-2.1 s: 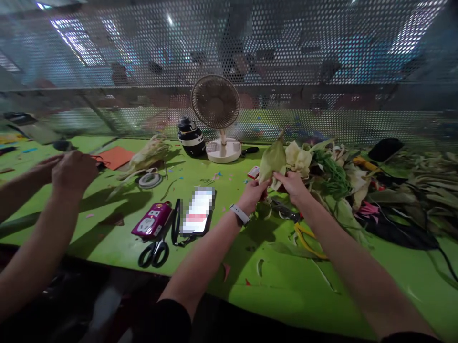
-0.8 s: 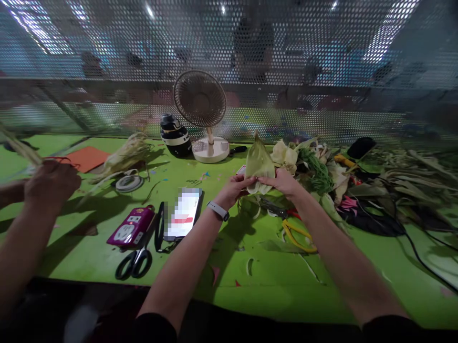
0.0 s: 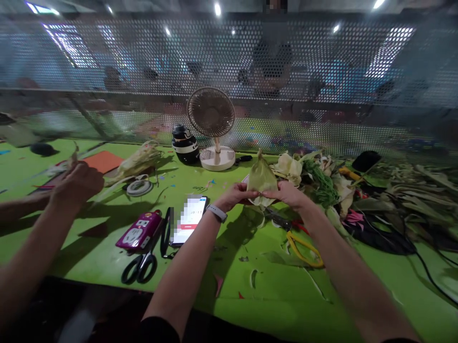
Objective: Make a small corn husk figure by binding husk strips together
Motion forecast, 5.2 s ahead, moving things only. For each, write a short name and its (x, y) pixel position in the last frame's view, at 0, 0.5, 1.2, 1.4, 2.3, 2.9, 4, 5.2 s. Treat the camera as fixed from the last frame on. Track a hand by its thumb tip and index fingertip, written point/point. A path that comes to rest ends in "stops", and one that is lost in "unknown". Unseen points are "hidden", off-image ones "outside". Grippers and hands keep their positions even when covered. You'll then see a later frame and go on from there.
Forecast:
pale green corn husk: (261, 178) (259, 178) (260, 179) (260, 179) (262, 181) (261, 179) (260, 180) (268, 187)
right hand: (261, 195)/(260, 192) (258, 195)/(256, 191) (260, 197)/(258, 192) (261, 195)/(262, 195) (263, 196)/(262, 194) (263, 193)/(271, 198) (266, 191)/(268, 193) (262, 184)/(265, 190)

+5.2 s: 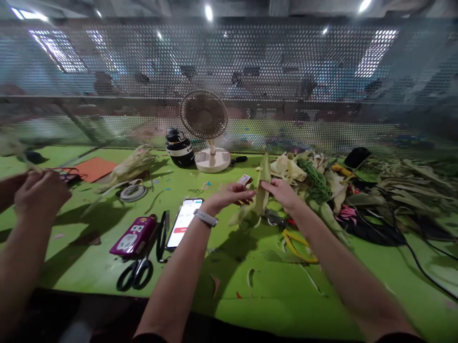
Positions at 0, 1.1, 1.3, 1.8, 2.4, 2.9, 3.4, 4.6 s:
pale green corn husk: (263, 186) (256, 182) (256, 183) (257, 183) (255, 184) (308, 169) (264, 177) (259, 183)
left hand: (256, 193)/(253, 197) (259, 195)/(254, 198) (259, 195)/(255, 197) (258, 197)/(255, 200) (253, 193)/(253, 198) (221, 179)/(223, 182) (263, 193)/(259, 190) (258, 189)/(254, 194)
right hand: (257, 183)/(260, 189) (254, 196)/(260, 195) (254, 196)/(260, 196) (257, 197)/(263, 198) (260, 192)/(260, 194) (298, 172)/(298, 174) (257, 189)/(259, 187) (258, 190)/(265, 195)

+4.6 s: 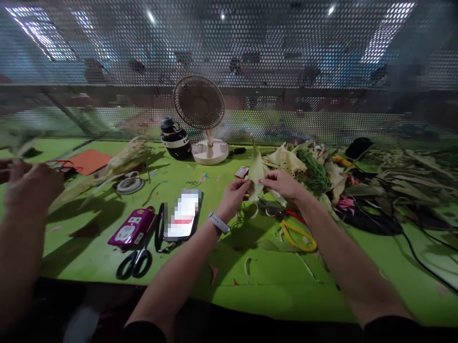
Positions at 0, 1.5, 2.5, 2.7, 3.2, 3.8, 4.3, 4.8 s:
pale green corn husk: (256, 175) (254, 180) (357, 143) (289, 169) (254, 180) (254, 186) (253, 183) (254, 180)
left hand: (255, 180)/(251, 186) (258, 190)/(254, 194) (204, 169)/(204, 176) (235, 181)/(232, 183) (253, 191)/(247, 194) (253, 189)/(253, 187) (253, 194)/(252, 174) (256, 193)/(252, 172)
right hand: (255, 182)/(262, 187) (259, 188)/(265, 194) (345, 144)/(341, 147) (284, 174)/(280, 175) (257, 186)/(254, 184) (252, 188)/(250, 189) (250, 188)/(251, 188) (256, 177)/(266, 178)

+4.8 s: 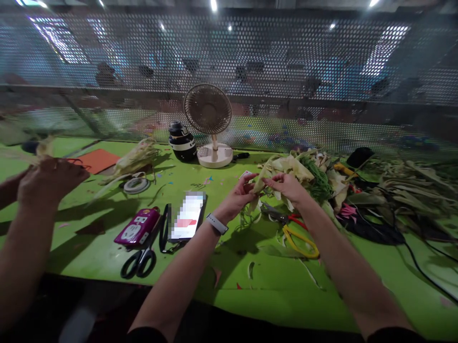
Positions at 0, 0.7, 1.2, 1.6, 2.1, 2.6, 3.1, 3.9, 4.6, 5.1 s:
pale green corn husk: (259, 184) (256, 178) (274, 171) (265, 178) (267, 177) (262, 175) (263, 172) (265, 175) (261, 173) (261, 172)
left hand: (261, 197)/(257, 176) (259, 193)/(250, 178) (256, 193)/(246, 186) (263, 191)/(255, 184) (260, 194)/(258, 183) (259, 191)/(254, 178) (262, 193)/(255, 177) (261, 188)/(258, 194) stops
right hand: (262, 181)/(271, 183) (262, 177)/(265, 179) (270, 169)/(273, 161) (260, 177)/(262, 180) (262, 175)/(267, 177) (256, 181)/(265, 186) (257, 181)/(267, 179) (258, 181)/(258, 184) (260, 180)/(264, 182) (265, 175)/(269, 175)

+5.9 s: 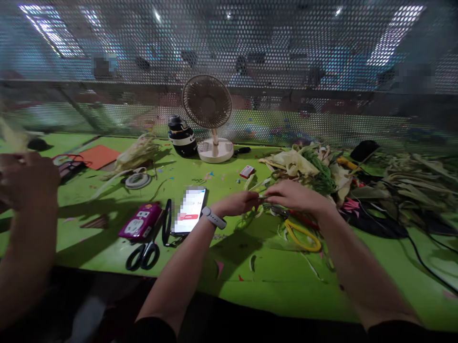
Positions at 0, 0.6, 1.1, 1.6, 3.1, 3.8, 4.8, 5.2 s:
pale green corn husk: (262, 195) (253, 167) (260, 171) (272, 168) (265, 168) (264, 171) (252, 176) (251, 173)
left hand: (266, 207)/(259, 210) (251, 170)/(252, 172) (263, 180)/(262, 188) (270, 183)/(269, 190) (261, 187)/(254, 185) (263, 190)/(255, 196) (243, 198)/(245, 204) (241, 194)/(241, 199)
right hand: (268, 198)/(268, 202) (261, 178)/(261, 182) (261, 169)/(262, 164) (272, 151)/(274, 153) (266, 158)/(265, 163) (265, 157)/(265, 159) (254, 161)/(256, 161) (258, 169)/(258, 171)

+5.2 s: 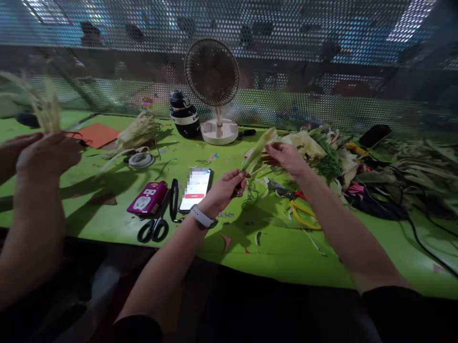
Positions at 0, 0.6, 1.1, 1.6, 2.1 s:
pale green corn husk: (258, 152) (259, 135) (265, 141) (266, 147) (286, 109)
bundle of green twine: (327, 155) (327, 155) (327, 155) (327, 155) (372, 184)
left hand: (248, 173)/(248, 178) (255, 160)/(256, 162) (264, 164)/(262, 167) (264, 168)/(262, 171) (289, 152)/(288, 158)
right hand: (265, 149)/(265, 151) (296, 172)/(293, 172) (341, 154)/(342, 158) (385, 114)/(388, 119) (399, 42)/(385, 49)

